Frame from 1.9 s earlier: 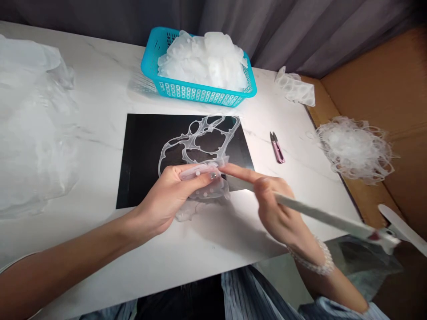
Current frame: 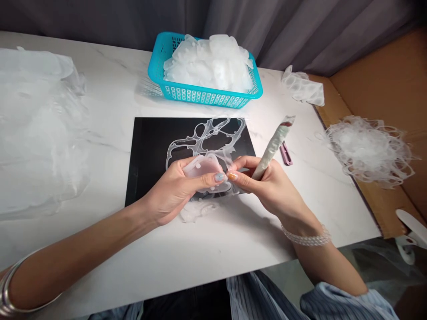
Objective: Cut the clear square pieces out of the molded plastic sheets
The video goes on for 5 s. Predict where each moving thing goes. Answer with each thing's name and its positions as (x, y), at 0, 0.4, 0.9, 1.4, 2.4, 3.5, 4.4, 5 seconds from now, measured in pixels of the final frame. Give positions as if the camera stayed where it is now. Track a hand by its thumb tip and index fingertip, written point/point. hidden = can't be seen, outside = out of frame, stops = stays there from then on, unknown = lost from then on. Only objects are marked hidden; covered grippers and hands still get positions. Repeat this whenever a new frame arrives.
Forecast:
long white-handled craft knife: (272, 149) (250, 158) (263, 152) (242, 175) (256, 151) (315, 161) (248, 145) (233, 141)
clear square plastic piece: (206, 172) (207, 192) (209, 193) (207, 209) (210, 195) (223, 195) hidden hidden
left hand: (227, 174)/(222, 175) (228, 182)/(228, 191) (229, 191)/(225, 198) (229, 197)/(221, 204) (220, 187)/(228, 194) (222, 177)/(219, 185) (198, 160)/(199, 153) (173, 151)/(184, 147)
right hand: (226, 174)/(229, 179) (232, 176)/(233, 175) (222, 180)/(229, 188) (218, 177)/(225, 187) (250, 156)/(249, 158) (231, 185)/(229, 182) unknown

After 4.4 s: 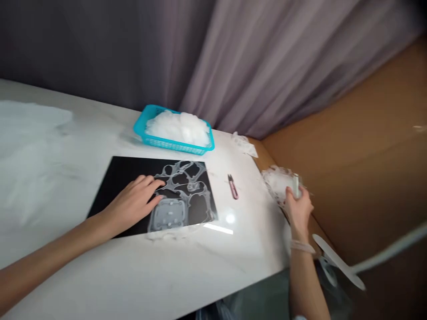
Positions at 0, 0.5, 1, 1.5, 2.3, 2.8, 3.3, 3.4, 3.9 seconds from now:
long white-handled craft knife: (200, 182) (193, 179) (196, 202) (184, 223) (168, 241) (170, 256) (167, 260) (162, 262) (201, 199)
clear square plastic piece: (169, 214) (169, 214) (169, 214) (169, 214) (169, 214) (169, 214) (169, 214) (169, 214) (175, 197)
left hand: (162, 194)/(165, 188) (141, 185)/(152, 182) (147, 240)/(153, 217) (147, 246)/(159, 228) (140, 237)/(152, 227) (142, 236)/(154, 225) (143, 239)/(151, 222) (143, 239)/(151, 223) (142, 241)/(155, 217)

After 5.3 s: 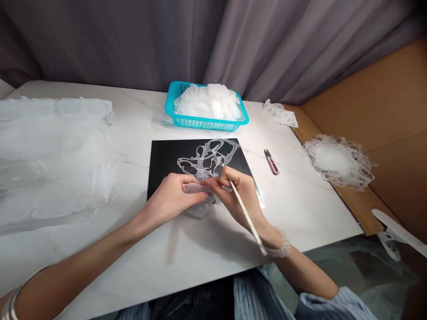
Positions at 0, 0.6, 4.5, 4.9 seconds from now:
long white-handled craft knife: (244, 210) (234, 190) hidden (391, 267)
left hand: (209, 194)/(202, 198) (206, 179)/(207, 184) unknown
right hand: (210, 182)/(233, 189) (216, 166)/(234, 176) unknown

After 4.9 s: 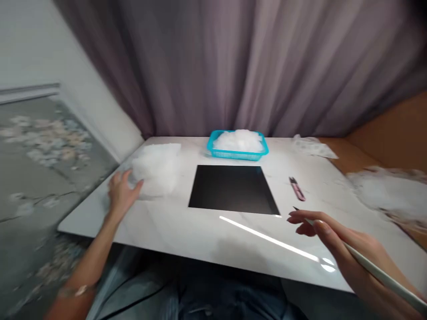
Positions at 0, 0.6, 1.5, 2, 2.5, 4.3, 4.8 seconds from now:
long white-handled craft knife: (360, 260) (339, 245) (320, 159) (310, 117) (257, 154) hidden hidden
molded translucent plastic sheet: (157, 164) (147, 148) (197, 129) (225, 149) (234, 186) hidden hidden
right hand: (314, 225)/(294, 221) (277, 205)/(266, 213) unknown

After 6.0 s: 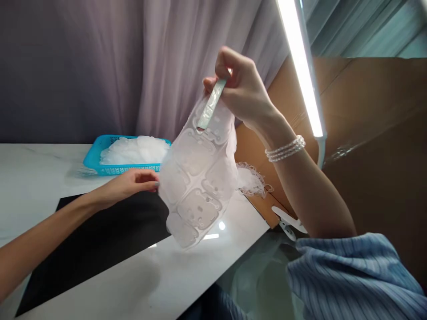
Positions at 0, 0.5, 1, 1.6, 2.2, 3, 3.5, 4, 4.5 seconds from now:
long white-handled craft knife: (213, 102) (195, 164) (205, 190) (191, 174) (171, 182) (156, 186) (158, 195) (153, 204) (152, 211)
molded translucent plastic sheet: (199, 173) (117, 175) (111, 226) (111, 240) (118, 244) (100, 262) stops
clear square plastic piece: hidden hidden (147, 192) (150, 191) (141, 193) (135, 194) stops
right hand: (204, 81)/(228, 80) (185, 157)/(201, 156) (187, 183)/(193, 189) (183, 162)/(174, 166) (157, 182)/(156, 180) (133, 199)/(130, 201) (135, 202)/(132, 206) (133, 203)/(125, 205) (134, 205)/(124, 204)

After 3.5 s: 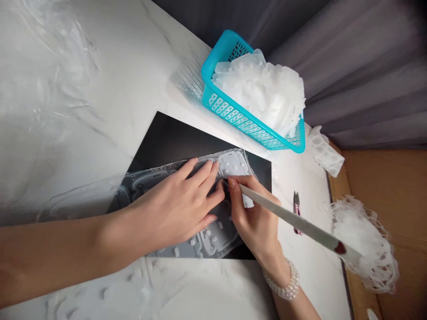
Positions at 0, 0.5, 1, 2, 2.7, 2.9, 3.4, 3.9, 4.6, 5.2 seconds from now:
long white-handled craft knife: (290, 219) (269, 222) (250, 217) (236, 219) (368, 187) (350, 186) hidden (305, 281) (357, 263) (270, 262)
clear square plastic piece: (233, 166) (233, 166) (233, 166) (233, 166) (286, 169) (285, 167) (230, 218) (227, 214) (226, 192) (220, 186)
left hand: (215, 214)/(222, 182) (217, 212)/(220, 178) (216, 210)/(218, 176) (212, 212)/(219, 175) (210, 208)/(223, 173) (209, 207)/(223, 175) (263, 198)/(263, 209) (249, 205)/(243, 224) (245, 167)/(252, 167) (220, 151)/(242, 160)
right hand: (234, 184)/(226, 186) (230, 181)/(219, 177) (227, 182)/(217, 173) (226, 185)/(218, 169) (316, 163)/(309, 159) (323, 165)/(319, 163) (339, 245)/(300, 227) (253, 201)/(286, 222) (284, 186)/(308, 206) (248, 216)/(257, 246)

